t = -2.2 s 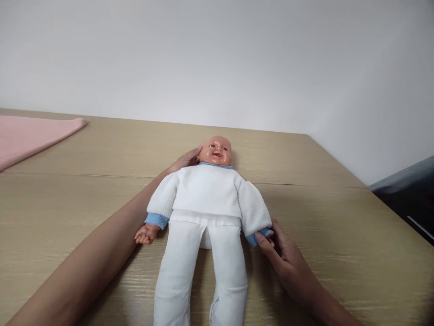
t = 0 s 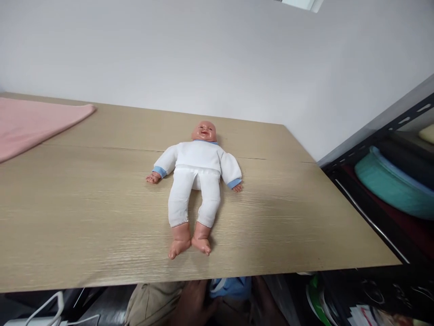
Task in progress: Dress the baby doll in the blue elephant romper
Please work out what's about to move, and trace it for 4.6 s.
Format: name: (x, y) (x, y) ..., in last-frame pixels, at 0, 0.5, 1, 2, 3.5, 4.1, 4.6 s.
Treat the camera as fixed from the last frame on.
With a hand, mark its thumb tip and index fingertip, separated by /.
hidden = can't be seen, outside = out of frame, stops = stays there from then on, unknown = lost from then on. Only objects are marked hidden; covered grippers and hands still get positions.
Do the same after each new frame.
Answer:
blue elephant romper: (230, 288) (221, 301) (221, 302) (209, 234) (205, 245) (197, 250) (210, 241)
left hand: (219, 303)/(218, 269) outside/(201, 290) (198, 325)/(204, 251) (199, 202)/(197, 186) (204, 239)/(206, 218) (197, 233)/(198, 226) (193, 225)/(200, 214)

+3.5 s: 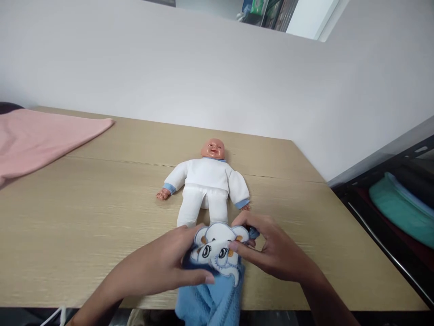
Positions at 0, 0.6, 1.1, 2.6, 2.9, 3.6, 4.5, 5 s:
blue elephant romper: (213, 279) (205, 284) (218, 274) (210, 256) (202, 255) (199, 280) (194, 279) (195, 271)
left hand: (213, 272)/(214, 247) (206, 264)/(206, 255) (202, 256)/(208, 241) (176, 283)/(191, 268) (179, 258)/(183, 271) (181, 262)/(184, 243) (178, 269)/(183, 252) (177, 271)/(181, 253)
right hand: (229, 241)/(233, 237) (215, 290)/(217, 279) unknown

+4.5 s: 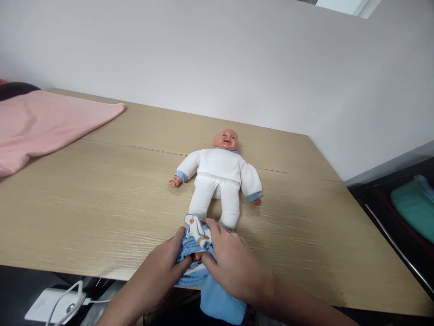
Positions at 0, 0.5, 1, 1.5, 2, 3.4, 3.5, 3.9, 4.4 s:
blue elephant romper: (206, 264) (207, 257) (209, 237) (213, 229) (214, 233) (231, 225) (233, 225) (228, 227) (224, 217)
left hand: (191, 254)/(194, 238) (190, 255)/(194, 239) (187, 231)/(190, 220) (192, 225)/(196, 209) (186, 201)/(191, 205) (237, 215)/(246, 209) (233, 223)/(243, 214) (235, 214)/(232, 217) unknown
right hand: (201, 250)/(201, 227) (214, 249)/(206, 228) (214, 233)/(208, 219) (209, 226)/(204, 211) (229, 231)/(228, 216) (250, 224)/(238, 222) (254, 213)/(238, 212) (256, 259)/(239, 243) (252, 217)/(239, 217)

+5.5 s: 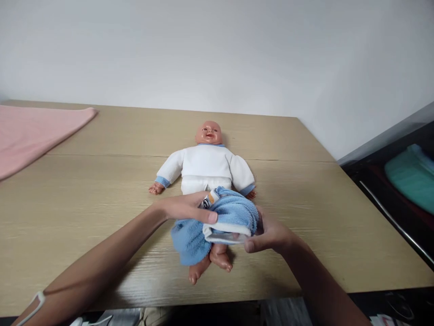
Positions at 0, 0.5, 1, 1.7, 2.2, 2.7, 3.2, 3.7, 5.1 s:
blue elephant romper: (214, 225) (218, 228) (220, 245) (221, 248) (218, 237) (216, 230) (205, 233) (206, 226) (211, 195)
left hand: (226, 223)/(232, 218) (222, 233)/(231, 218) (219, 229)/(223, 219) (219, 243)/(228, 215) (216, 243)/(225, 225) (216, 232)/(219, 218) (195, 223)/(192, 207) (181, 225)/(180, 218) (186, 175)/(186, 179)

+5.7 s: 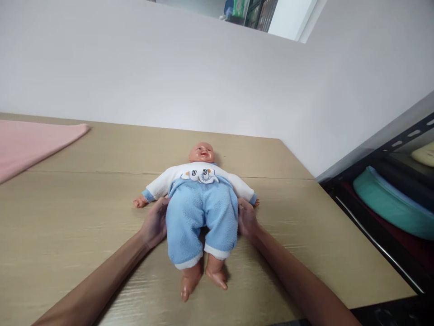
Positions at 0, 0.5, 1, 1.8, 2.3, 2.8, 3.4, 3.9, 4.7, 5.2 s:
baby doll in white clothes: (201, 184) (201, 187) (202, 200) (203, 197) (203, 197) (203, 197) (207, 197) (203, 196) (196, 197) (198, 196)
blue elephant romper: (202, 208) (203, 212) (202, 223) (203, 221) stops
left hand: (173, 196)/(178, 200) (181, 192)/(183, 187) (175, 198)/(175, 199) (181, 185)/(181, 190) (186, 183)/(183, 180) (177, 181)/(175, 181) (175, 191)/(175, 187) (180, 198)/(179, 191) (165, 180)/(161, 176) (165, 180)/(166, 179)
right hand: (232, 196)/(226, 202) (226, 191)/(217, 189) (230, 195)/(225, 193) (221, 188)/(222, 190) (212, 182)/(213, 177) (212, 173)/(207, 165) (165, 183)/(159, 186) (178, 173)/(164, 170) (178, 171)/(173, 174) (187, 177)/(196, 174)

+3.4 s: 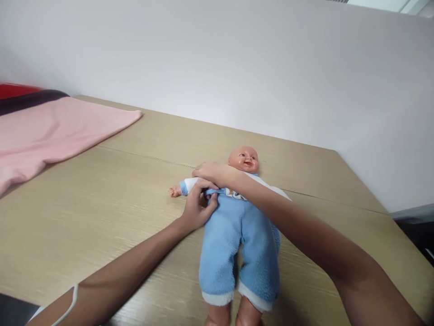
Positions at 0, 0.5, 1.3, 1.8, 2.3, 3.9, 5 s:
left hand: (216, 193)/(216, 189) (220, 202)/(223, 196) (208, 180)/(203, 174) (205, 179)/(205, 178) (215, 183)/(211, 180) unknown
right hand: (202, 181)/(196, 183) (219, 174)/(207, 168) (223, 173)/(215, 174) (231, 182)/(239, 180) (226, 183)/(232, 182) (243, 176)/(251, 176) (251, 177)/(253, 181)

